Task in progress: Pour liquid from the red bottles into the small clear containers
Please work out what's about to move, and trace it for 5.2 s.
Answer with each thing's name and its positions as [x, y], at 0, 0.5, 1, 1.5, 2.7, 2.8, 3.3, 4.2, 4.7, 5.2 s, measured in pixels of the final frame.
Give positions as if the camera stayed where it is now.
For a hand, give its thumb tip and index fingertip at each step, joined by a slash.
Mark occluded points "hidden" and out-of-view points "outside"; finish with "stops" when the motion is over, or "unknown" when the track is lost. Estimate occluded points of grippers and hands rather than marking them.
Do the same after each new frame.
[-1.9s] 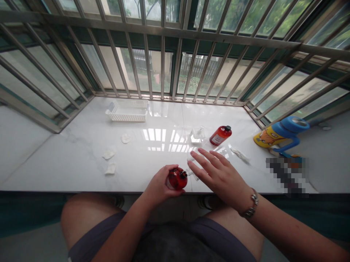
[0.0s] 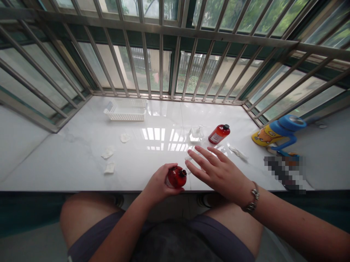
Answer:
red bottle with black neck: [176, 178] [176, 178] [177, 178] [176, 178] [177, 177] [177, 176] [179, 166] [179, 163] stops
small clear container: [193, 170] [192, 170] [192, 170] [191, 168] [191, 167] [191, 167] [192, 157] [192, 152] stops
left hand: [182, 191]/[177, 166] [182, 190]/[177, 166] [183, 190]/[177, 166] [182, 191]/[177, 165] [183, 191]/[178, 165] [184, 190]/[178, 165] [186, 179]/[179, 155] [187, 174]/[179, 152] stops
right hand: [198, 169]/[187, 164] [197, 171]/[186, 165] [196, 170]/[186, 164] [196, 168]/[185, 163] [197, 166]/[186, 161] [197, 166]/[186, 160] [197, 158]/[186, 152] [199, 150]/[187, 147] stops

